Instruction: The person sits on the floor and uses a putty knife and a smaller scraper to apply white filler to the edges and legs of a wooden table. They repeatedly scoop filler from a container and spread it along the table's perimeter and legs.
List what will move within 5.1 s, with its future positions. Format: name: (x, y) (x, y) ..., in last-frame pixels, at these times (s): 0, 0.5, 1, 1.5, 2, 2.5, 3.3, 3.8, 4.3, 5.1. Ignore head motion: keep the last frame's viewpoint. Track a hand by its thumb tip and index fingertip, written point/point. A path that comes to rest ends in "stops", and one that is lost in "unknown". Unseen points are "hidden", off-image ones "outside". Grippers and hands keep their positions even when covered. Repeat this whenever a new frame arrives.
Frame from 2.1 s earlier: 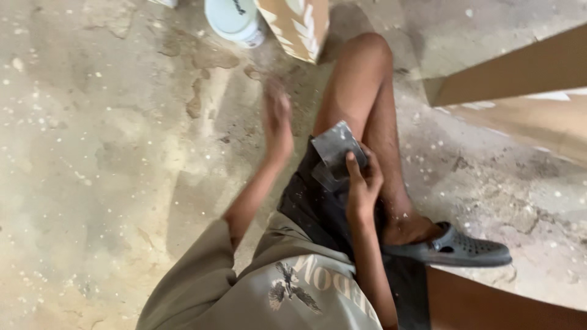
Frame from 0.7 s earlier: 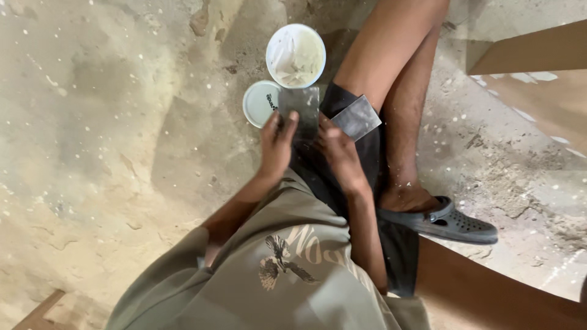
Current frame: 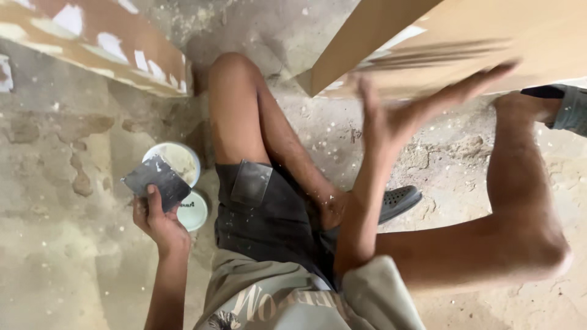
round white lid with black logo: (191, 212) (191, 212) (191, 212) (191, 212) (191, 212) (191, 212) (191, 212) (193, 208) (163, 196) (181, 204)
wide metal putty blade: (157, 182) (163, 176) (163, 165) (136, 203) (150, 210) (149, 203) (271, 151) (289, 147) (297, 146) (297, 143)
small metal scraper: (251, 182) (251, 182) (251, 182) (253, 178) (175, 170) (172, 171) (243, 196) (246, 192) stops
left hand: (151, 185)/(144, 177) (159, 181)/(151, 171) (162, 172)/(152, 160) (131, 209)/(117, 200) (133, 209)/(143, 199) (131, 207)/(142, 189) (241, 206)/(235, 209) (217, 208)/(164, 189) (166, 172)/(125, 170) (204, 218)/(161, 188)
right hand: (360, 89)/(486, 83) (442, 77)/(564, 76) (472, 71)/(563, 88) (251, 198)/(285, 164) (207, 168)/(203, 160) (191, 175)/(199, 168) (272, 171)/(273, 148) (287, 165)/(290, 145) (295, 163)/(299, 145) (296, 160)/(300, 143)

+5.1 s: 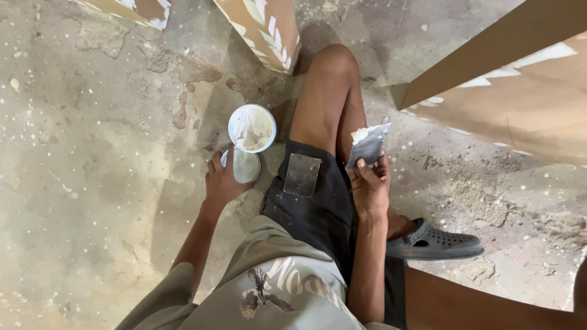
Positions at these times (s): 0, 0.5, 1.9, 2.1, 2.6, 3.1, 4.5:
white filler tub: (252, 128) (252, 128) (259, 126) (259, 127) (254, 106) stops
round white lid with black logo: (242, 165) (213, 141) (255, 125) (256, 126) (250, 102) stops
wide metal putty blade: (368, 146) (370, 140) (380, 152) (380, 150) (393, 165) (399, 173) (481, 242)
small metal scraper: (302, 175) (302, 175) (302, 175) (302, 175) (302, 175) (333, 150) (445, 198)
left hand: (254, 186)/(231, 145) (235, 150)/(194, 123) (271, 145)/(255, 104) (271, 147)/(257, 106) (305, 154)/(281, 115) (329, 148)/(331, 146) (438, 202)/(441, 189)
right hand: (361, 161)/(370, 147) (362, 156)/(374, 144) (369, 166)/(381, 150) (371, 165)/(381, 150) (377, 174)/(391, 162) (383, 176)/(403, 169) (468, 229)/(479, 222)

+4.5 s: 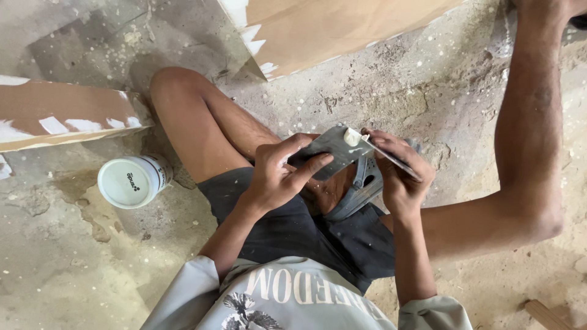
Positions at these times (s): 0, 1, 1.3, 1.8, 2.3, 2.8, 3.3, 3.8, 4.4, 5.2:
wide metal putty blade: (393, 158) (381, 144) (431, 158) (374, 160) (372, 184) (360, 181) (381, 176) (376, 170) (386, 179) (355, 173)
small metal scraper: (328, 152) (324, 156) (316, 155) (319, 175) (320, 178) (304, 165) (305, 159) (308, 158) (318, 168) (313, 180)
left hand: (327, 159)/(325, 142) (316, 166)/(314, 147) (306, 161)/(306, 145) (304, 181)/(309, 170) (313, 186)/(312, 166) (301, 171)/(313, 154) (298, 161)/(319, 142) (300, 164)/(304, 139) (306, 168)/(332, 154) (313, 172)/(329, 158)
right hand: (377, 152)/(378, 143) (390, 139)/(379, 129) (420, 159)/(431, 147) (381, 173)/(382, 158) (369, 173)/(377, 173) (367, 199)/(367, 183) (384, 192)/(381, 175) (376, 161)/(376, 138) (399, 195)/(393, 177) (366, 185)/(363, 163)

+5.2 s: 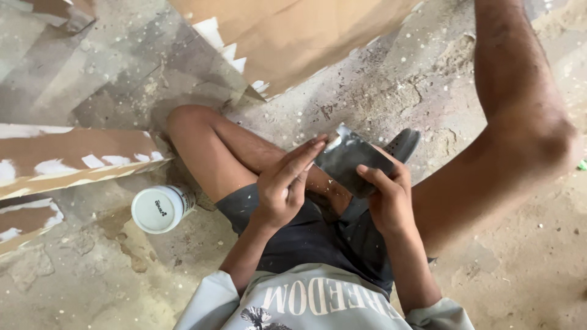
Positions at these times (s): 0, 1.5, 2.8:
wide metal putty blade: (353, 160) (360, 119) hidden
small metal scraper: (305, 163) (294, 111) (324, 152)
left hand: (308, 161)/(317, 143) (291, 113)/(288, 92) (331, 145)/(335, 132)
right hand: (365, 169)/(359, 151) (377, 141)/(366, 117) unknown

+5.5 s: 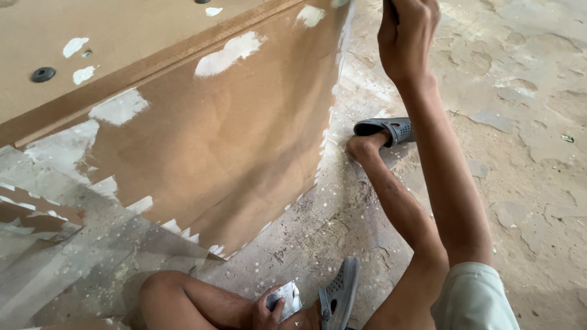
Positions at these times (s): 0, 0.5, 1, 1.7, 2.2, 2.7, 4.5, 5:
wide metal putty blade: hidden hidden hidden (307, 221) (302, 207) hidden hidden hidden
small metal scraper: (284, 301) (284, 300) (280, 293) (271, 235) (252, 235) (276, 263) (272, 286) (270, 286)
left hand: (286, 293)/(285, 280) (285, 291)/(285, 278) (280, 285)/(279, 276) (272, 238)/(265, 219) (252, 243)/(243, 226) (272, 264)/(266, 248) (269, 286)/(265, 270) (268, 286)/(264, 272)

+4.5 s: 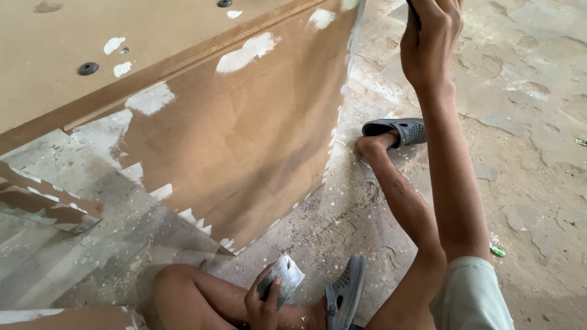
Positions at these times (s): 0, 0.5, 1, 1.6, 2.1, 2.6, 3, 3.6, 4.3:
wide metal putty blade: hidden hidden hidden (327, 220) (330, 217) (331, 202) (352, 205) (329, 194) (333, 193)
small metal scraper: (281, 280) (279, 281) (274, 282) (292, 239) (289, 238) (261, 246) (286, 313) (284, 320) (288, 313)
left hand: (277, 280)/(274, 265) (276, 280)/(272, 267) (270, 284)/(268, 270) (291, 240)/(286, 225) (290, 239)/(283, 223) (260, 248)/(254, 237) (280, 304)/(282, 298) (282, 313)/(284, 308) (286, 308)/(288, 302)

